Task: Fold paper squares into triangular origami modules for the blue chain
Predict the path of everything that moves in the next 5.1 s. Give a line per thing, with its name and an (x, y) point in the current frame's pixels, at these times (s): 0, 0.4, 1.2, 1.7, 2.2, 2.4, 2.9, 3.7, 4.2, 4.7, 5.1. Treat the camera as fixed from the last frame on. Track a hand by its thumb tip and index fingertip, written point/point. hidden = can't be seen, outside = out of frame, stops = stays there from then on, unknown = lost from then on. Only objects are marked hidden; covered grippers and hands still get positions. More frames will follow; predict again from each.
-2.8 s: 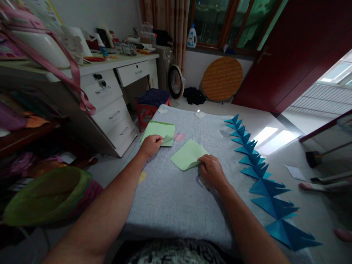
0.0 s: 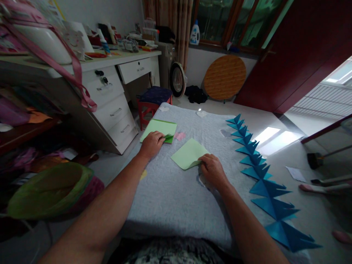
light green paper square: (190, 154) (190, 154) (191, 155) (191, 161) (192, 166) stops
left hand: (164, 139)/(165, 140) (160, 143)/(165, 141) (183, 162)/(185, 166) (183, 173)/(185, 176) (182, 168)/(184, 157) (182, 168)/(187, 164) (182, 168)/(186, 165) (182, 166)/(186, 163) (181, 166)/(187, 163) (183, 166)/(185, 166) (184, 175)/(188, 172)
right hand: (203, 164)/(197, 164) (203, 164)/(197, 163) (202, 164)/(195, 161) (203, 172)/(201, 179) (205, 171)/(203, 164) (206, 171)/(204, 165) (206, 169)/(204, 171) stops

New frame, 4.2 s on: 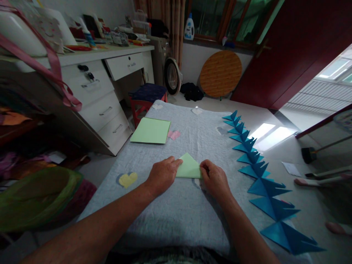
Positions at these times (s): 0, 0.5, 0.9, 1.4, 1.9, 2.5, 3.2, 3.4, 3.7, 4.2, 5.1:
left hand: (175, 167)/(181, 164) (178, 167)/(180, 167) (178, 176)/(183, 173) (191, 208)/(193, 177) (187, 198)/(189, 177) (166, 200)/(165, 178) (168, 190)/(172, 178) (166, 191)/(168, 177) (163, 191)/(163, 178) (172, 178)/(171, 163) (175, 169)/(178, 169)
right hand: (202, 168)/(200, 170) (202, 169)/(199, 170) (202, 168)/(200, 170) (211, 171)/(208, 169) (186, 194)/(182, 176) (180, 195)/(181, 178) (182, 198)/(185, 177) (195, 200)/(196, 179) (206, 200)/(207, 181) (207, 182)/(208, 169) (211, 168)/(206, 168)

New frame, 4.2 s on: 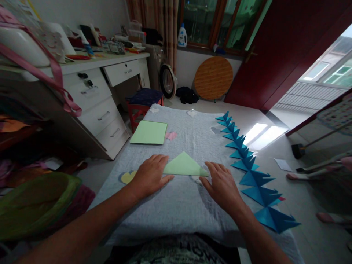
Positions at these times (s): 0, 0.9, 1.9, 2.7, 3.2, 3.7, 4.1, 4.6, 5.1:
left hand: (171, 175)/(169, 161) (173, 166)/(176, 166) (176, 172)/(179, 175) (175, 174)/(181, 174) (177, 172)/(172, 179) (175, 164)/(181, 155) (172, 166)/(179, 161) (173, 163)/(179, 160) (173, 162)/(178, 160)
right hand: (202, 176)/(204, 164) (205, 162)/(201, 163) (206, 165)/(199, 161) (193, 176)/(183, 165) (189, 174)/(188, 180) (193, 167)/(189, 164) (192, 167)/(188, 168) (193, 168)/(190, 166) (193, 167)/(191, 166)

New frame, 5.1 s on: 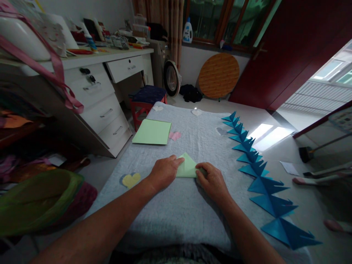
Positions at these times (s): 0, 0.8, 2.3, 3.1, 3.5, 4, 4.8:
left hand: (177, 164)/(182, 162) (176, 164)/(183, 160) (186, 172)/(187, 164) (159, 168)/(169, 158) (172, 186)/(177, 175) (162, 189)/(166, 176) (167, 182)/(162, 166)
right hand: (198, 171)/(195, 169) (198, 171)/(195, 169) (194, 176)/(187, 175) (179, 189)/(177, 174) (174, 198)/(175, 175) (193, 196)/(194, 178) (206, 184)/(208, 176)

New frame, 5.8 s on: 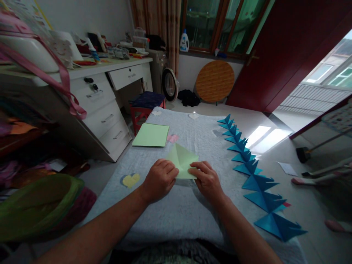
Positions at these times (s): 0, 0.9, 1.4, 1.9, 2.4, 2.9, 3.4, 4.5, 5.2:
light green paper square: (182, 163) (183, 167) (181, 170) stops
left hand: (174, 175)/(177, 176) (173, 179)/(180, 178) (173, 169)/(168, 178) (171, 170)/(164, 175) (168, 169)/(167, 166) (167, 168)/(168, 169) stops
right hand: (197, 173)/(186, 174) (199, 180)/(188, 175) (193, 178)/(190, 178) (194, 169)/(194, 174) (195, 169)/(195, 163) (195, 168)/(194, 168) (192, 174)/(187, 166) (193, 173)/(191, 172) (194, 172)/(192, 170)

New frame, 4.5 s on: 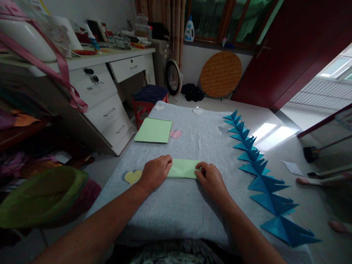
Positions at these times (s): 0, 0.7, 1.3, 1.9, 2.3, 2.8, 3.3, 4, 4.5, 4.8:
left hand: (170, 163)/(171, 166) (171, 162)/(171, 165) (171, 163)/(170, 164) (176, 176)/(175, 171) (182, 191)/(182, 169) (185, 199)/(185, 172) (183, 204)/(185, 174) (170, 194)/(173, 178) (161, 195)/(162, 180) (160, 194)/(162, 181)
right hand: (197, 171)/(195, 170) (197, 170)/(196, 168) (198, 170)/(196, 168) (198, 170)/(196, 168) (198, 169)/(196, 168) (199, 168)/(197, 168) (187, 176)/(183, 179) (173, 196)/(172, 177) (192, 197)/(191, 180) (201, 197)/(200, 181)

